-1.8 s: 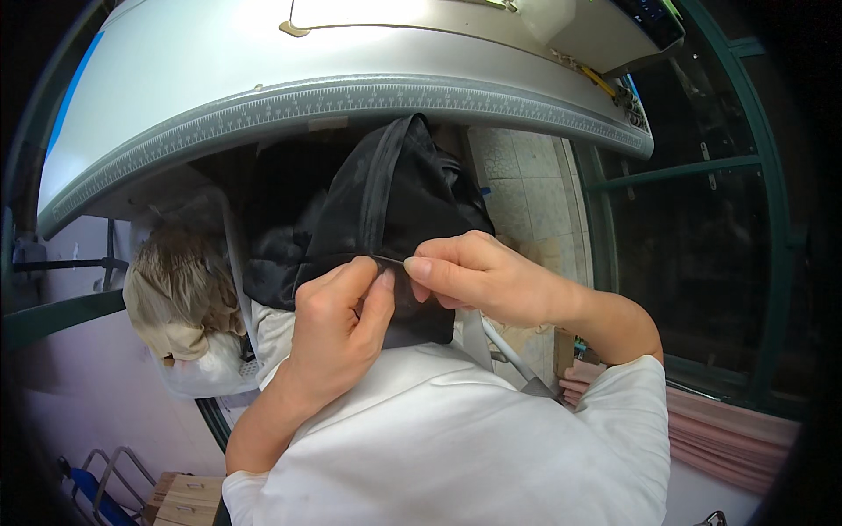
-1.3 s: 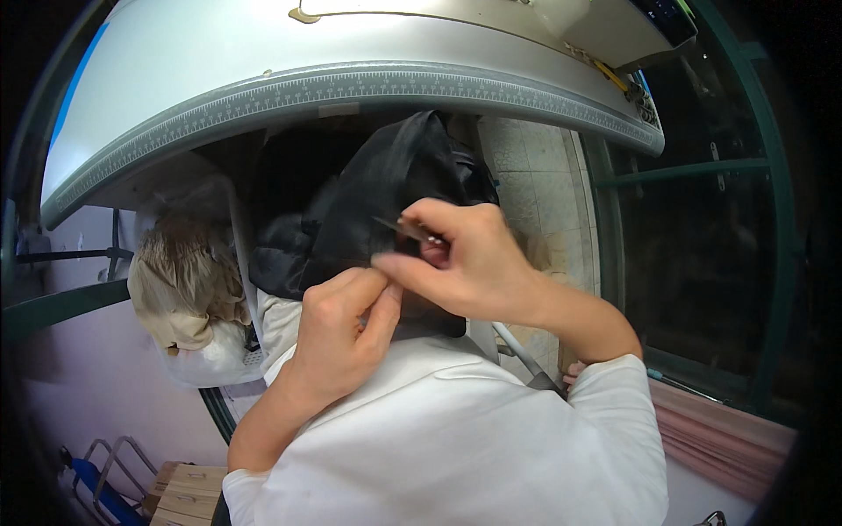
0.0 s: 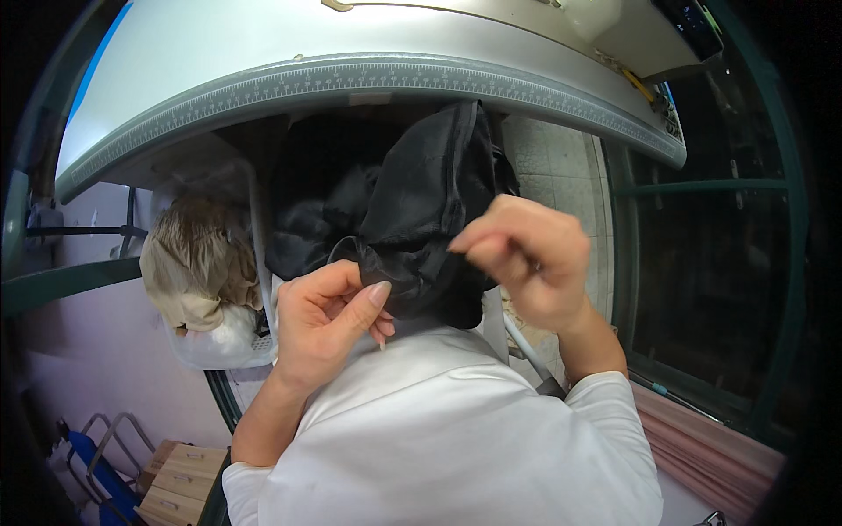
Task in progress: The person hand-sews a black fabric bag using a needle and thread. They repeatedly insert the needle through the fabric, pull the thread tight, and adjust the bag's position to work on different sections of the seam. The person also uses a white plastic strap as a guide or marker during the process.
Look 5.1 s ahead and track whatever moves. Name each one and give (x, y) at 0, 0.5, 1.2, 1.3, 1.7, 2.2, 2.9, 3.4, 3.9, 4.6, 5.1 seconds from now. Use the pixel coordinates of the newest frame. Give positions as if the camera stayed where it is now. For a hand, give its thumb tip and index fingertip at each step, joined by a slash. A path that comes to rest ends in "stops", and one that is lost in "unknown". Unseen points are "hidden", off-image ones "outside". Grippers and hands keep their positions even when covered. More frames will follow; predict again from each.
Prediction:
black satin fabric piece: (401, 210) (384, 203) (399, 192) (404, 190) (466, 208) (477, 224) (528, 223) (467, 265) (389, 286) (365, 241) (363, 256)
dark thread snips: (435, 246) (418, 287) (453, 221) (435, 234) (633, 237) (673, 207) (786, 293) (599, 223) (547, 227) (478, 43) (490, 11)
left hand: (382, 289)/(387, 294) (383, 301)/(381, 308) (397, 256)/(401, 243) (410, 258)/(414, 245) (473, 271)/(471, 233) (383, 209)/(405, 200) (553, 268)/(549, 201) (365, 265)/(401, 239) (245, 273)/(250, 253) (228, 270)/(244, 272) (291, 320)/(298, 274)
right hand: (466, 248)/(467, 245) (414, 255)/(409, 251) (427, 233)/(434, 234) (430, 239)/(433, 227) (591, 213)/(598, 210) (663, 173)/(666, 172) (750, 239)/(752, 223) (611, 216)/(613, 203) (489, 263)/(487, 203) (451, 52)/(463, 55) outside

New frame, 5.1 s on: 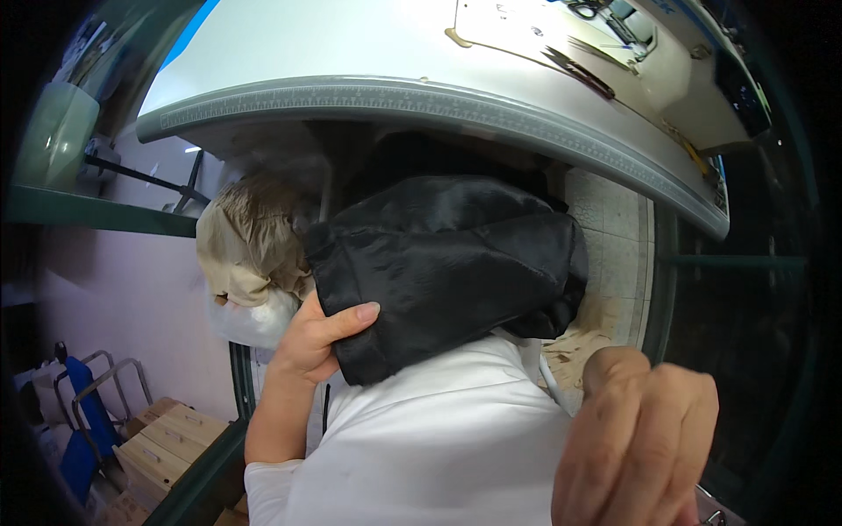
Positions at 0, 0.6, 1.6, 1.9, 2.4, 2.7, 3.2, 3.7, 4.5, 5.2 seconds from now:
black satin fabric piece: (445, 267) (465, 259) (416, 228) (395, 224) (383, 205) (384, 212) (381, 224) (389, 227) (394, 226) (399, 224)
left hand: (370, 309)/(379, 272) (336, 259)/(381, 232) (345, 262)/(353, 251) (334, 252)/(346, 249) (328, 270)/(342, 264) (322, 279)/(335, 277) (322, 269)/(330, 264) (334, 270)/(348, 264) (338, 281)/(353, 268) (335, 277)/(346, 272)
right hand: outside outside (439, 221)/(431, 203) (411, 212)/(405, 190) (374, 244)/(369, 231) (362, 247)/(368, 245) (357, 257)/(364, 258) (359, 262)/(367, 265) (364, 260)/(369, 263) (376, 254)/(370, 254)

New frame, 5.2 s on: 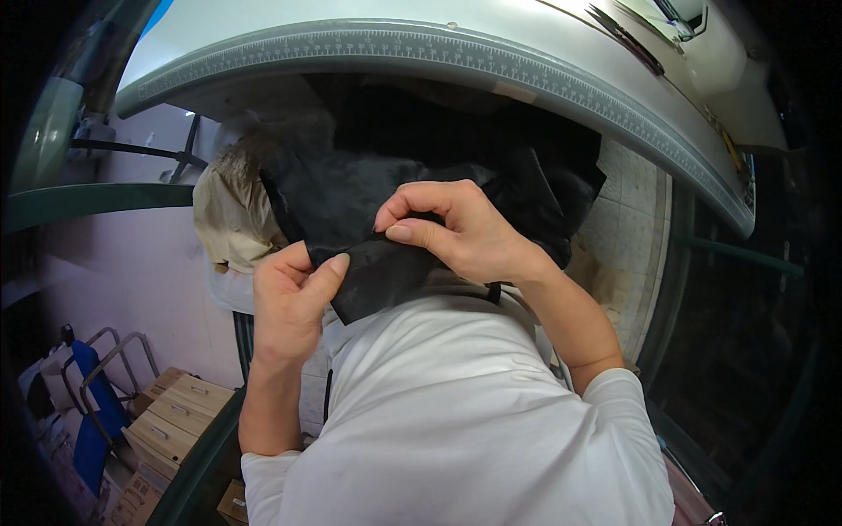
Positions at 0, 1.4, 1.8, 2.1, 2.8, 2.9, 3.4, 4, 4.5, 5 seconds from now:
black satin fabric piece: (418, 195) (409, 212) (409, 207) (406, 205) (406, 204) (401, 209) (396, 206) (383, 218) (381, 205) (390, 200)
left hand: (342, 257)/(354, 250) (337, 275)/(347, 270) (342, 273)/(355, 266) (341, 275)/(352, 264) (344, 273)/(353, 261) (340, 273)/(351, 261) (309, 265)/(341, 257) (285, 261)/(319, 236) (278, 257)/(319, 236) (302, 289)/(326, 256)
right hand: (391, 231)/(383, 230) (378, 258)/(380, 254) (374, 262)/(375, 255) (373, 268)/(368, 256) (381, 261)/(374, 256) (392, 250)/(383, 245) (389, 269)/(379, 262) (400, 238)/(380, 227) (373, 277)/(351, 265) (377, 268)/(367, 246)

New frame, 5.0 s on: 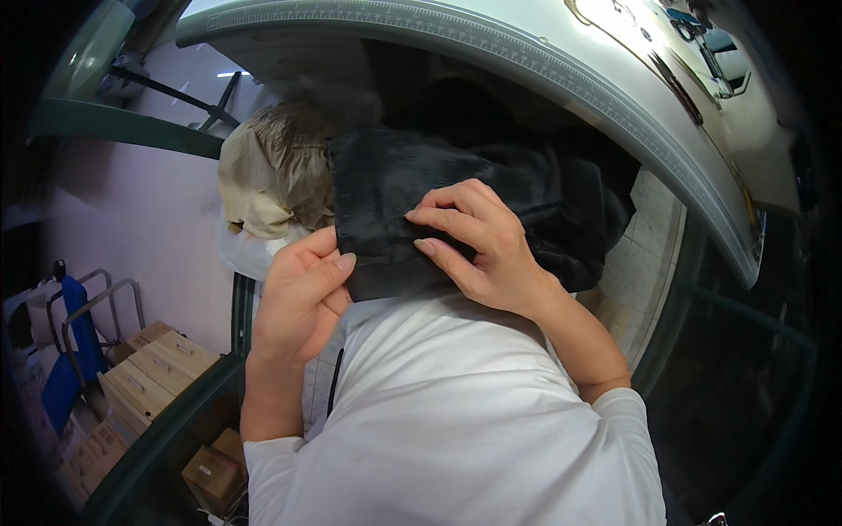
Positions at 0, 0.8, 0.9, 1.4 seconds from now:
black satin fabric piece: (454, 181) (501, 197) (506, 198) (515, 197)
left hand: (348, 250)/(376, 223) (370, 252)/(389, 223) (381, 252)/(394, 229) (387, 232)/(387, 225)
right hand: (426, 245)/(421, 221) (441, 238)/(440, 235) (444, 236)/(442, 235) (450, 222)/(452, 237)

